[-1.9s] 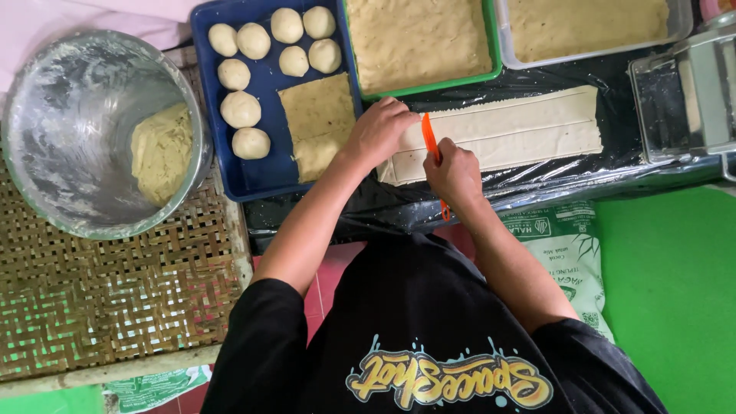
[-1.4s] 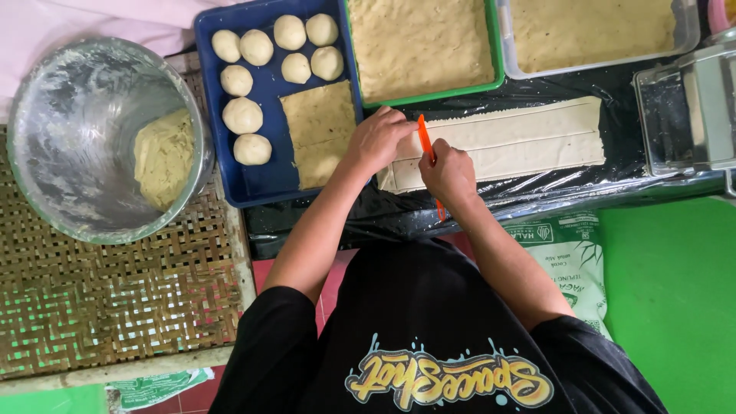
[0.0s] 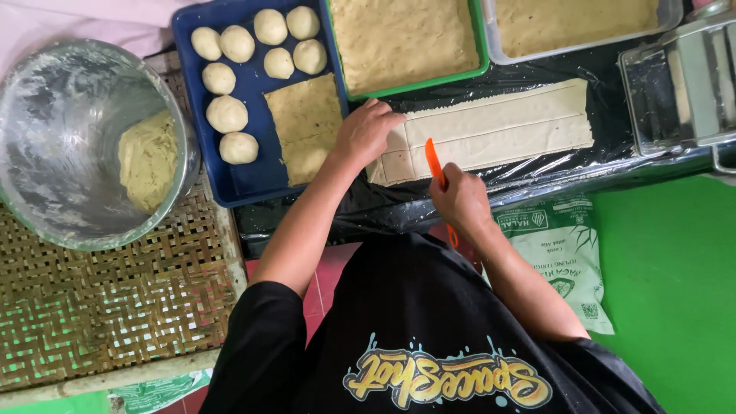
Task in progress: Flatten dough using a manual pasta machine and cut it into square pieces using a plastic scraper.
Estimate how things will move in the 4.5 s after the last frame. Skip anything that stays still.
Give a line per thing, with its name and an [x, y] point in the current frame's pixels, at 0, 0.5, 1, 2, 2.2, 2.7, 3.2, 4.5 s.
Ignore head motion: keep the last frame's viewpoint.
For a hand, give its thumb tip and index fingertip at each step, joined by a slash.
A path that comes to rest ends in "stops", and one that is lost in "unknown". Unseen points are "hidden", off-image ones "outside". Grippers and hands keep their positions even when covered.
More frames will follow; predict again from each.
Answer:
orange plastic scraper: [440, 181] [432, 149] [429, 147] [435, 183] [441, 201] [452, 163] [443, 150] [468, 196]
left hand: [382, 128]/[401, 123] [386, 131]/[410, 125] [378, 132]/[410, 123] [375, 135]/[409, 122] [378, 133]/[408, 122] [388, 136]/[422, 126] [396, 133]/[420, 124] [395, 133]/[426, 124]
right hand: [440, 178]/[443, 187] [432, 149]/[438, 153] [429, 148]/[434, 152] [436, 181]/[440, 188] [438, 200]/[447, 205] [450, 162]/[459, 168] [442, 148]/[448, 154] [459, 199]/[469, 203]

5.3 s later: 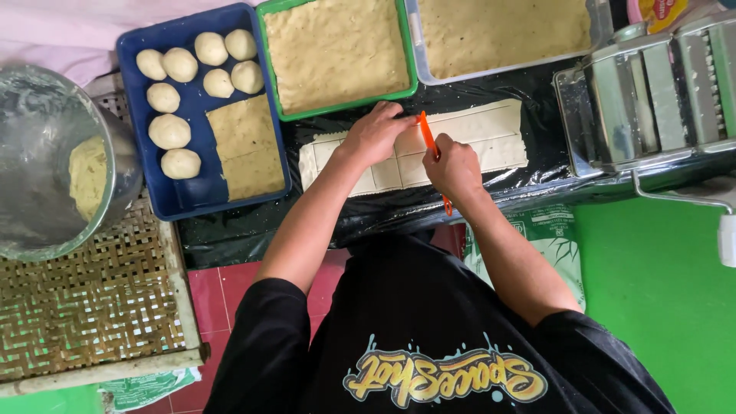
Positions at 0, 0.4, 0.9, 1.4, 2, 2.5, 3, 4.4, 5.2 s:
orange plastic scraper: [435, 154] [433, 151] [443, 193] [456, 176] [450, 148] [450, 150] [463, 202] [481, 145] [520, 177]
left hand: [390, 136]/[414, 127] [391, 135]/[412, 129] [388, 136]/[418, 124] [395, 138]/[424, 123] [408, 131]/[429, 125] [406, 132]/[430, 125] [406, 130]/[435, 121] [438, 126]/[458, 120] [451, 121]/[481, 113]
right hand: [434, 151]/[439, 157] [433, 149]/[437, 156] [440, 195]/[445, 200] [453, 177]/[461, 183] [449, 148]/[455, 154] [450, 151]/[457, 157] [458, 204]/[467, 210] [479, 147]/[486, 153] [515, 180]/[522, 187]

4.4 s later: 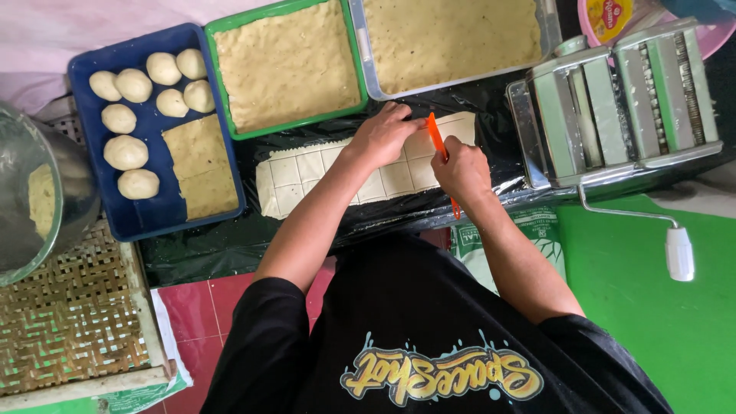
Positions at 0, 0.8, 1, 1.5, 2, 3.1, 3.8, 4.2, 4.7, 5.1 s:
orange plastic scraper: [442, 154] [480, 186] [481, 161] [475, 149] [477, 162] [481, 139] [383, 67] stops
left hand: [398, 136]/[419, 129] [412, 130]/[440, 122] [425, 131]/[453, 121] [431, 131]/[455, 122] [429, 130]/[453, 122] [373, 147]/[393, 133] [283, 201]/[289, 182] [303, 209]/[301, 193] [303, 206]/[300, 189] [297, 206]/[296, 192]
right hand: [441, 156]/[448, 161] [475, 189]/[483, 196] [475, 160]/[485, 165] [471, 149]/[478, 155] [474, 159]/[482, 165] [477, 146]/[488, 148] [387, 75]/[377, 53] [327, 149]/[320, 144] [314, 143]/[321, 143] [313, 143]/[319, 141]

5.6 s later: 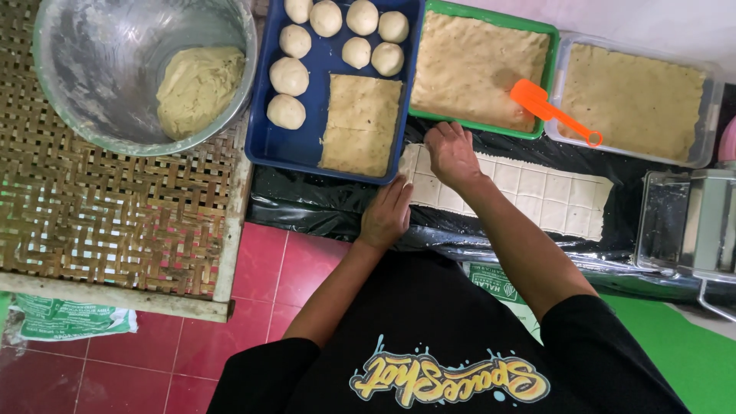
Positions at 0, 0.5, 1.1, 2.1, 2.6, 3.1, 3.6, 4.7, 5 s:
dough edge trimmings: hidden hidden [510, 154] [642, 189] [592, 187] [563, 177] [584, 186] [572, 198] [584, 213]
right hand: [428, 146]/[430, 145] [428, 148]/[432, 146] [538, 140]/[539, 134] [682, 176]/[682, 168] [557, 175]/[560, 172] [564, 178]/[570, 177] [591, 195]/[575, 179] [573, 200]/[573, 191] [577, 223]/[578, 215]

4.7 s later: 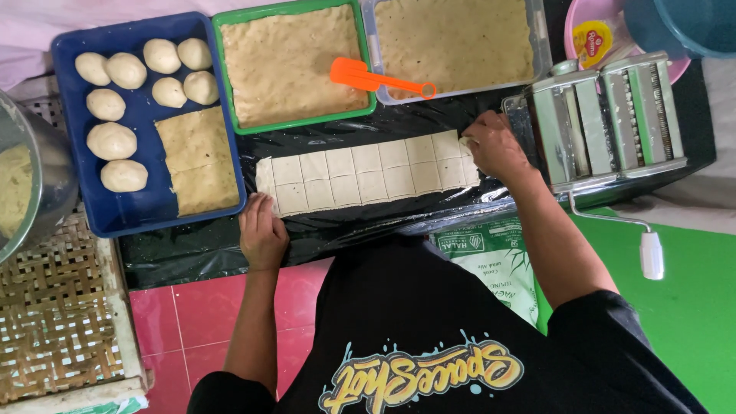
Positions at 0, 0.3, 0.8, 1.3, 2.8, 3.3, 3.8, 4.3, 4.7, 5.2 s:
dough edge trimmings: [467, 143] [477, 155] [471, 168] [477, 177] [471, 190] [332, 156] [277, 164] stops
right hand: [468, 144]/[466, 135] [475, 167]/[473, 159] [474, 171]/[470, 163] [474, 185]/[472, 170] [473, 192]/[472, 181] [337, 164]/[332, 144] [275, 165]/[275, 152] [277, 161]/[279, 147] [280, 166]/[286, 157] [281, 173]/[286, 155]

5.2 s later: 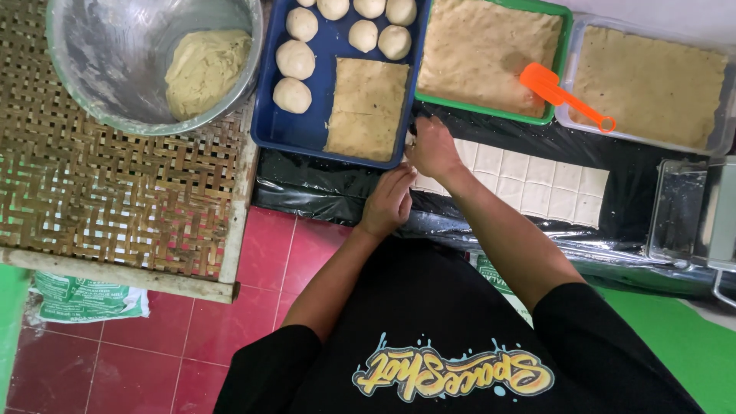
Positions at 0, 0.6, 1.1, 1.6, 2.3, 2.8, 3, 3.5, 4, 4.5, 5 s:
dough edge trimmings: [409, 140] [426, 199] [454, 213] [464, 219] [481, 216] [501, 222] [514, 226] [526, 231] [525, 231] [542, 231] [577, 209]
left hand: [407, 186]/[418, 173] [395, 204]/[401, 192] [415, 208]/[422, 194] [419, 199]/[423, 198] [465, 222]/[474, 216] [487, 249]/[506, 245] [458, 216]/[466, 208] [465, 211]/[471, 200] [505, 230]/[511, 222] [524, 231]/[527, 220] [500, 210]/[512, 202]
right hand: [408, 150]/[417, 135] [432, 215]/[433, 195] [456, 229]/[461, 210] [464, 236]/[467, 218] [485, 209]/[481, 201] [494, 220]/[499, 212] [507, 222]/[514, 215] [520, 229]/[528, 219] [521, 229]/[530, 213] [535, 222]/[535, 216] [565, 205]/[569, 194]

